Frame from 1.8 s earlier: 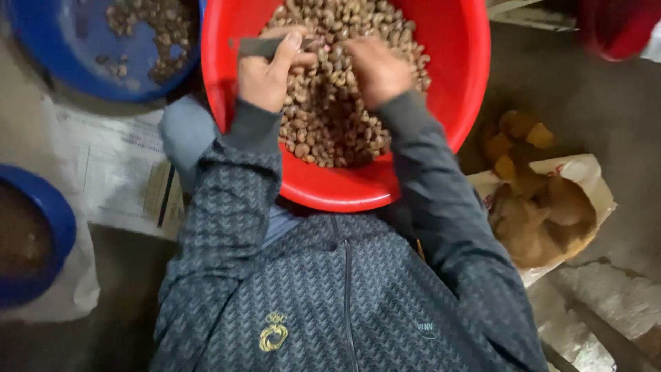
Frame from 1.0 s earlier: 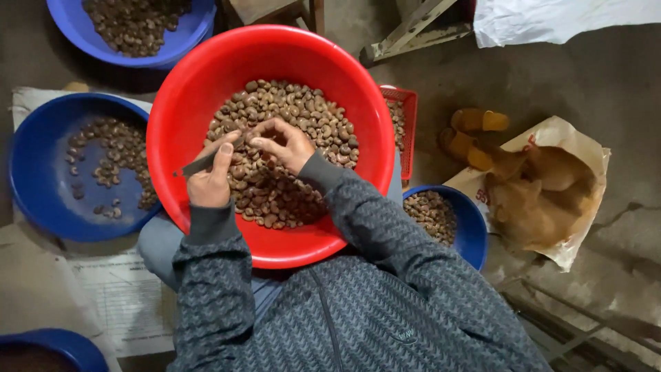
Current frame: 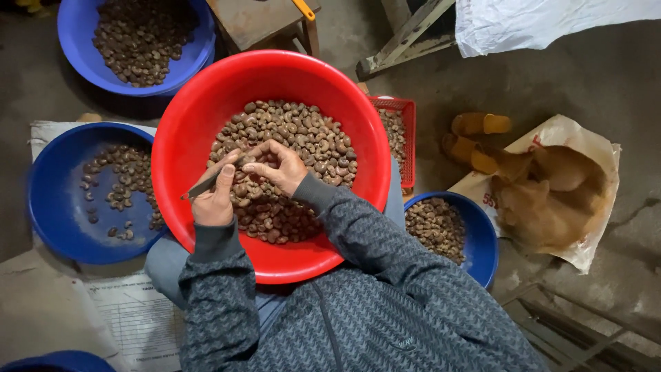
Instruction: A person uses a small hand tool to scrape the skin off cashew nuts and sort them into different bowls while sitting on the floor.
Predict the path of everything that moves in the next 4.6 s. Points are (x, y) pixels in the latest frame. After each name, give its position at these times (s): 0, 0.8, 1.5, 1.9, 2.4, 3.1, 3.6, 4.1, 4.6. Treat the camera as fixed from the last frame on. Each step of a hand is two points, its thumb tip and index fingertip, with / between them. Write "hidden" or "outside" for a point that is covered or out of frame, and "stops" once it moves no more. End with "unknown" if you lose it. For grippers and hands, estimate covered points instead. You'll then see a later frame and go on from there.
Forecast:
small metal scraping blade: (213, 181) (219, 181) (214, 181) (219, 184) (215, 184) (204, 185) (203, 191) (209, 189) (207, 182)
left hand: (230, 167)/(235, 158) (241, 169)/(244, 161) (237, 168)/(240, 158) (248, 170)/(250, 161) (243, 171)/(246, 161) (222, 168)/(228, 165) (220, 179)/(222, 170) (225, 178)/(227, 169) (224, 170)/(228, 162)
right hand: (249, 165)/(252, 154) (250, 168)/(248, 148) (252, 169)/(253, 150) (259, 166)/(257, 154) (254, 165)/(250, 148) (359, 163)/(365, 146) (430, 214)/(441, 208) (296, 142)/(289, 134) (274, 156)/(276, 143)

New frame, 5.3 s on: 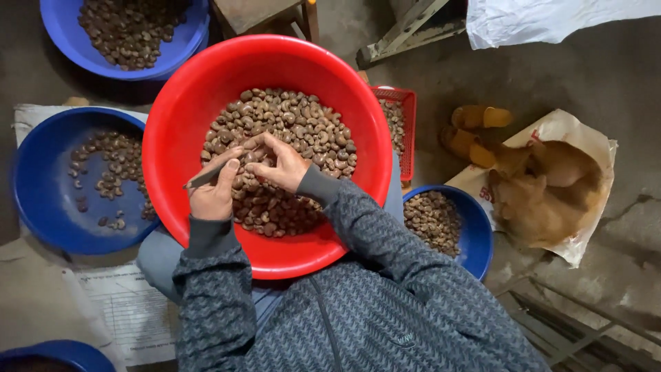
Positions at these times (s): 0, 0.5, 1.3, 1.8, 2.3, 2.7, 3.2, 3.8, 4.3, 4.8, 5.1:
small metal scraping blade: (213, 174) (215, 178) (214, 177) (212, 178) (210, 176) (206, 174) (205, 173) (187, 185) (172, 202) (181, 184) (186, 174)
left hand: (238, 161)/(241, 155) (244, 165)/(246, 157) (242, 163)/(245, 157) (239, 162)/(242, 153) (234, 160)/(239, 150) (226, 156)/(230, 148) (225, 158)/(231, 150) (208, 169)/(213, 165) (185, 184)/(195, 177) (201, 167)/(202, 158) (201, 160)/(203, 150)
right hand: (249, 165)/(248, 145) (249, 167)/(246, 145) (253, 164)/(248, 143) (250, 159)/(246, 139) (252, 157)/(249, 137) (250, 159)/(248, 138) (405, 134)/(413, 121) (449, 181)/(453, 184) (256, 146)/(249, 141) (250, 161)/(243, 152) (250, 165)/(241, 151)

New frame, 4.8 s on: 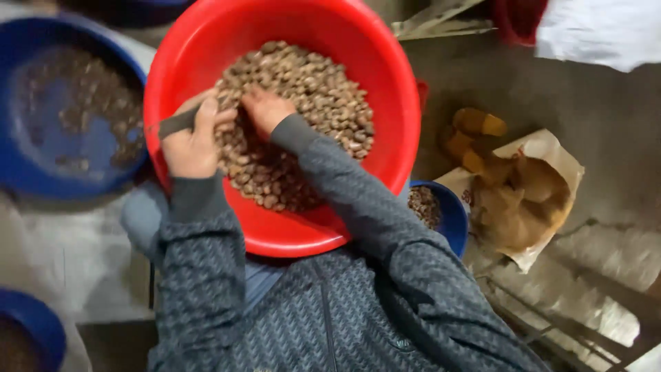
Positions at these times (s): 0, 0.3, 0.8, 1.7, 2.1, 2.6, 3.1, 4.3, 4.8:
small metal scraping blade: (184, 120) (191, 109) (204, 117) (206, 120) (202, 123) (200, 123) (200, 121) (203, 119) (190, 119)
brown cashew nut: hidden hidden (246, 100) (249, 92) (250, 93) (247, 90) (249, 94) (295, 95) hidden
left hand: (212, 104)/(214, 94) (212, 96)/(215, 86) (232, 103)/(233, 94) (241, 107)/(246, 96) (236, 106)/(241, 94) (233, 107)/(238, 96) (222, 103)/(228, 91) (235, 104)/(240, 95) (214, 100)/(216, 95)
right hand: (251, 112)/(246, 101) (253, 116)/(245, 98) (254, 105)/(251, 93) (255, 102)/(253, 85) (255, 104)/(254, 82) (252, 100)/(249, 80) (252, 106)/(250, 80) (298, 107)/(296, 85) (424, 178)/(429, 179)

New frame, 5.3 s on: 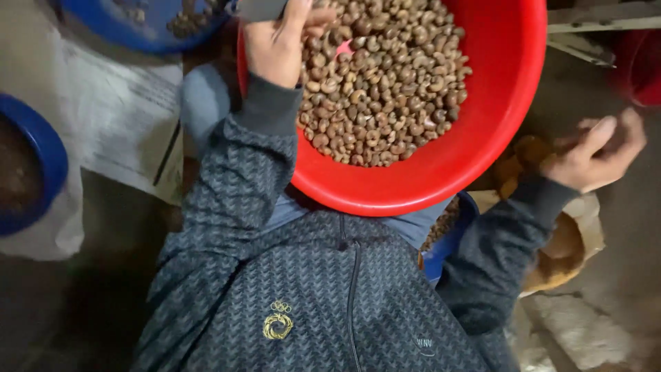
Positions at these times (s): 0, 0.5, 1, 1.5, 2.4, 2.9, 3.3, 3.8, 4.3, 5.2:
small metal scraping blade: (264, 7) (275, 20) (310, 2) (351, 32) (348, 35) (345, 33) (343, 29) (348, 35) (354, 40) (359, 49)
brown cashew nut: hidden hidden (365, 14) (380, 23) (378, 26) (381, 24) (384, 27) (393, 26) (385, 38) (401, 43)
left hand: (304, 1)/outside (310, 5)/(317, 1) outside (391, 27)/(396, 17) (390, 33)/(398, 20) (387, 33)/(395, 22) (384, 30)/(392, 17) (389, 36)/(396, 24) (396, 45)/(400, 36) (398, 57)/(403, 47)
right hand: (604, 125)/(617, 115) (331, 42)/(327, 34) (359, 26)/(368, 16) (386, 34)/(384, 15) (382, 41)/(390, 15) (380, 40)/(392, 15) (384, 41)/(396, 15) (397, 39)/(401, 12) (381, 48)/(393, 23) (396, 57)/(409, 27)

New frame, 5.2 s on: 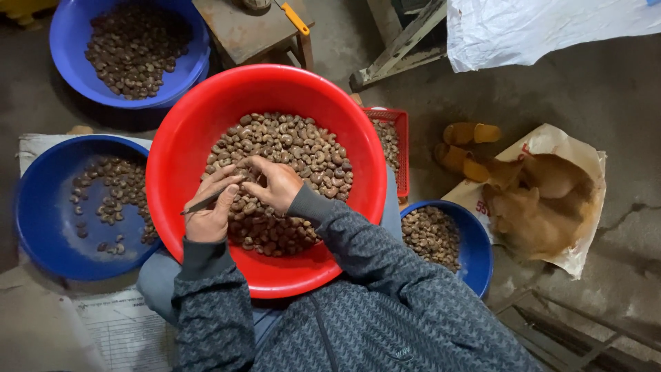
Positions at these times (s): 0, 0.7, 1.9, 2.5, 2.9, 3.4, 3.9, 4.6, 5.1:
small metal scraping blade: (209, 199) (203, 202) (186, 205) (196, 208) (197, 211) (210, 207) (205, 206) (206, 205) (211, 203)
left hand: (237, 186)/(238, 178) (233, 186)/(236, 176) (202, 194)/(203, 185) (203, 199)/(207, 197) (206, 202)/(205, 196) (229, 197)/(227, 185) (232, 190)/(235, 181) stops
right hand: (245, 183)/(243, 162) (244, 187)/(241, 165) (418, 203)/(422, 197) (273, 172)/(258, 163) (252, 191)/(242, 183) (252, 186)/(243, 178) (253, 182)/(250, 172) (252, 184)/(253, 174) (254, 179)/(251, 165)

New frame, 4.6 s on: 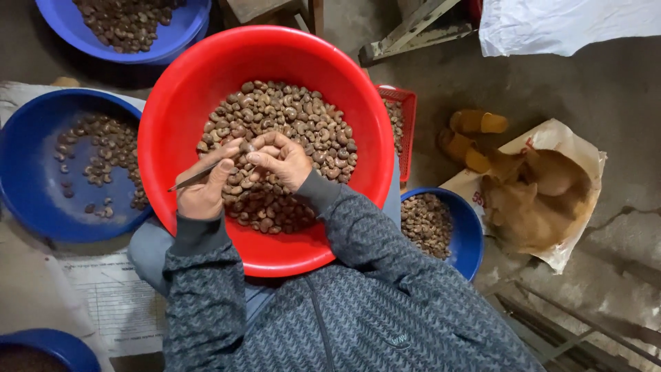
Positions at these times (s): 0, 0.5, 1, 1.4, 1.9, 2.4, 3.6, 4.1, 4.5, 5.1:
small metal scraping blade: (203, 173) (208, 170) (207, 173) (210, 173) (206, 170) (183, 167) (166, 172) (207, 180) (227, 187) (261, 176)
brown cashew nut: (246, 148) (251, 143) (250, 148) (249, 144) (262, 144) (430, 169) hidden hidden hidden hidden
brown cashew nut: hidden hidden hidden hidden hidden hidden hidden (249, 154) (402, 164) hidden
left hand: (232, 160)/(236, 150) (235, 159)/(239, 149) (239, 161)/(241, 150) (240, 159)/(243, 149) (232, 155)/(237, 146) (201, 154)/(205, 144) (185, 160)/(188, 149) (238, 163)/(243, 155) (253, 179)/(255, 174) (280, 166)/(282, 162)
right hand: (253, 154)/(254, 143) (256, 149)/(253, 133) (255, 154)/(250, 134) (254, 152)/(248, 129) (263, 154)/(261, 131) (430, 173)/(431, 164) (236, 175)/(228, 166) (254, 161)/(256, 147) (399, 167)/(406, 162) (379, 166)/(384, 151)

